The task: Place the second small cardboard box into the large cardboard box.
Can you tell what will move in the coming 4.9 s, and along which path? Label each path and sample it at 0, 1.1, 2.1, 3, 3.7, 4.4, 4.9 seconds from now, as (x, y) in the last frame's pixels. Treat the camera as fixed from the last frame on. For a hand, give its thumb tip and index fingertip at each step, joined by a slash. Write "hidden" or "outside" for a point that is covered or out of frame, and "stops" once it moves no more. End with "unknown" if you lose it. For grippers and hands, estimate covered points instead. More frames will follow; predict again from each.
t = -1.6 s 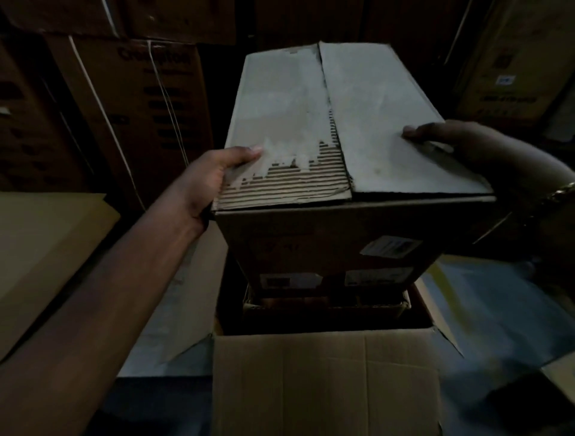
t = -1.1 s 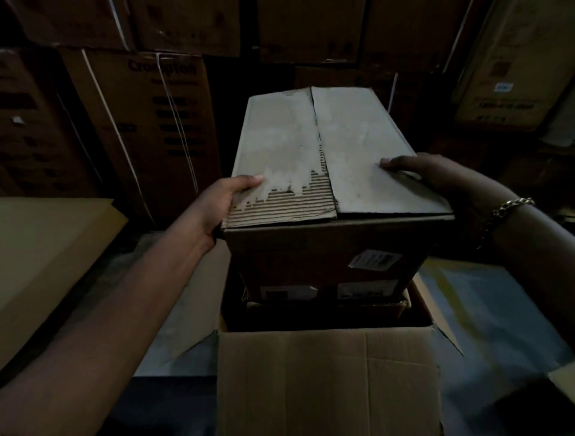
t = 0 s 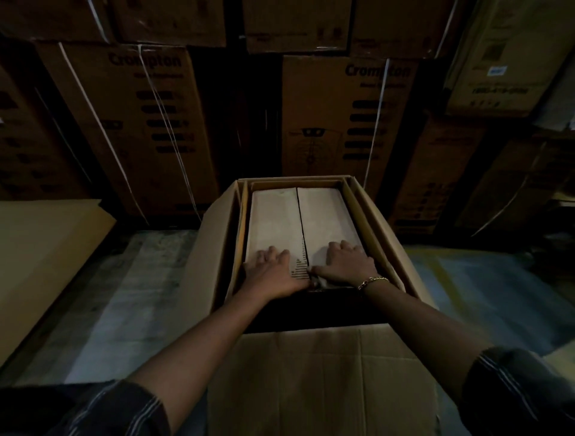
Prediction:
cardboard box with torn corrugated flap: (301, 236) (287, 244) (308, 241) (306, 262) (299, 265) (296, 248) (295, 246)
left hand: (314, 283)/(286, 250) (205, 253)/(196, 233) (272, 236)/(265, 238) (303, 307)/(282, 308) (286, 243)/(267, 229) (262, 170)/(247, 180) (262, 174)/(251, 184)
right hand: (307, 269)/(329, 252) (319, 239)/(324, 223) (359, 221)/(361, 238) (331, 303)/(348, 308) (306, 248)/(320, 233) (328, 172)/(337, 180) (325, 170)/(333, 180)

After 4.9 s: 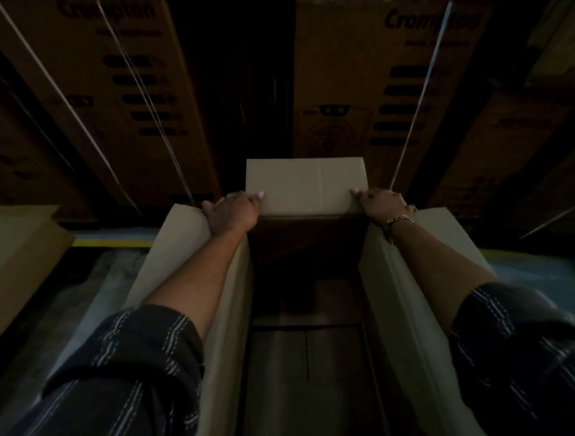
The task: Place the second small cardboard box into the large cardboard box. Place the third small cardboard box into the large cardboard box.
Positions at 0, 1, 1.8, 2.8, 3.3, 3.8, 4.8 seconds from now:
cardboard box with torn corrugated flap: (307, 306) (314, 315) (317, 417) hidden hidden hidden hidden
left hand: (259, 193)/(244, 203) (244, 234)/(239, 203) (151, 353)/(121, 276) unknown
right hand: (357, 187)/(367, 198) (390, 246)/(401, 216) (368, 305)/(378, 241) outside outside outside outside

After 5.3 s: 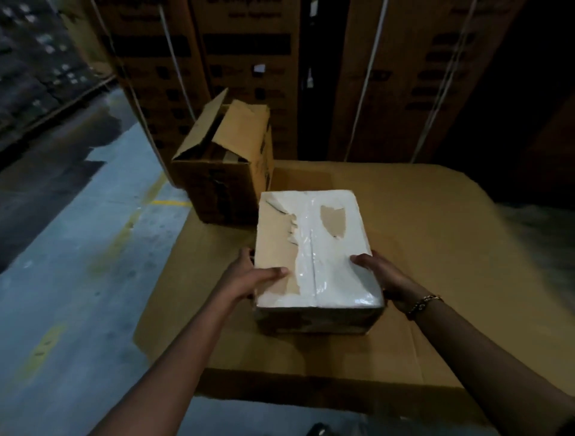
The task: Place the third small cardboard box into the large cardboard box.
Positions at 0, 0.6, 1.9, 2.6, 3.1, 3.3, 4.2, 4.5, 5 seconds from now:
white taped cardboard box: (314, 261) (409, 226) (392, 248) (456, 230) outside outside outside outside outside
left hand: (287, 267)/(259, 250) (380, 253)/(361, 232) (330, 270)/(342, 265) (437, 250)/(416, 245) outside outside outside outside outside
right hand: (348, 257)/(351, 251) (464, 250)/(475, 221) (471, 280)/(454, 279) (521, 260)/(510, 258) outside outside outside outside outside

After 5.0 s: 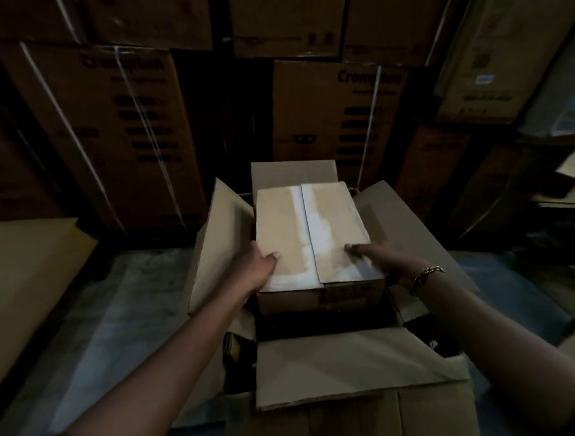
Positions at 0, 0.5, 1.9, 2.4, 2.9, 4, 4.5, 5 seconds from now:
white taped cardboard box: (313, 245) (305, 282) (312, 281) (307, 284) (315, 281) (313, 283) (314, 286) (313, 280)
left hand: (276, 251)/(263, 247) (284, 285)/(270, 265) (272, 275)/(262, 247) (267, 287)/(266, 272) (298, 306)/(277, 277) (292, 300)/(280, 287) (276, 254)/(263, 224) (277, 256)/(267, 223)
right hand: (338, 245)/(350, 259) (324, 284)/(341, 278) (368, 270)/(366, 259) (340, 296)/(335, 282) (359, 305)/(357, 305) (322, 253)/(320, 240) (328, 226)/(330, 224) (330, 211)/(331, 206)

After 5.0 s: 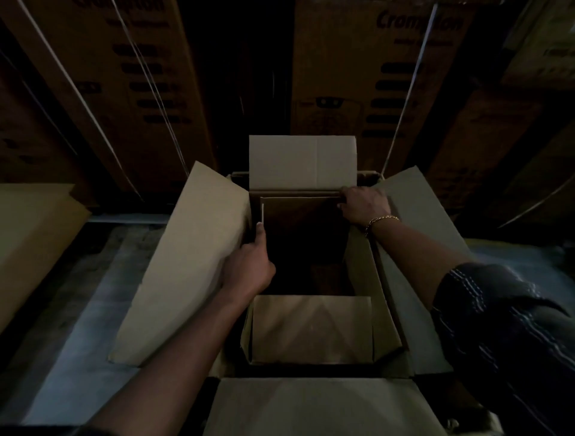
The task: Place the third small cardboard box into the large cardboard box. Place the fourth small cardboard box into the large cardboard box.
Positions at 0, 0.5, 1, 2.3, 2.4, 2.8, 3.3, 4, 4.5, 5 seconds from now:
left hand: (266, 260)/(258, 218) (268, 256)/(260, 217) (268, 261)/(255, 218) (174, 239)/(147, 187) (91, 233)/(67, 182) outside unknown
right hand: (341, 204)/(343, 196) (324, 322)/(321, 309) (329, 364)/(331, 354) (328, 243)/(340, 201) (294, 231)/(308, 185) outside/(41, 154) outside outside outside outside

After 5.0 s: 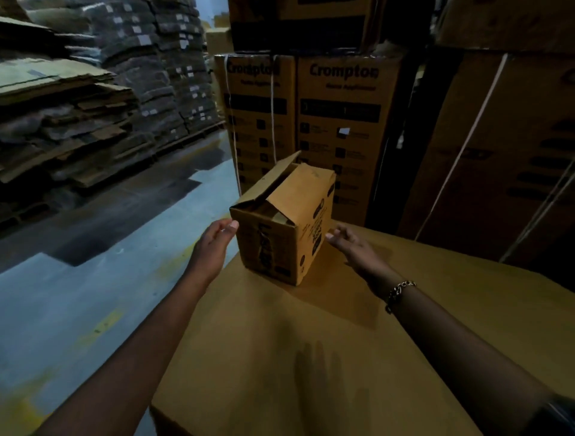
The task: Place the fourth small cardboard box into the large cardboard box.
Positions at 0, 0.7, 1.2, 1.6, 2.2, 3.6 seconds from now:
small brown printed cardboard box: (286, 220) (291, 221) (396, 316) (429, 350) (453, 354) hidden
left hand: (234, 222)/(234, 220) (259, 202)/(261, 208) (363, 303)/(354, 297) (413, 350)/(390, 337) (461, 349)/(424, 326) unknown
right hand: (326, 235)/(336, 223) (298, 211)/(314, 212) (447, 334)/(461, 319) (509, 397)/(514, 378) (526, 379)/(526, 382) unknown

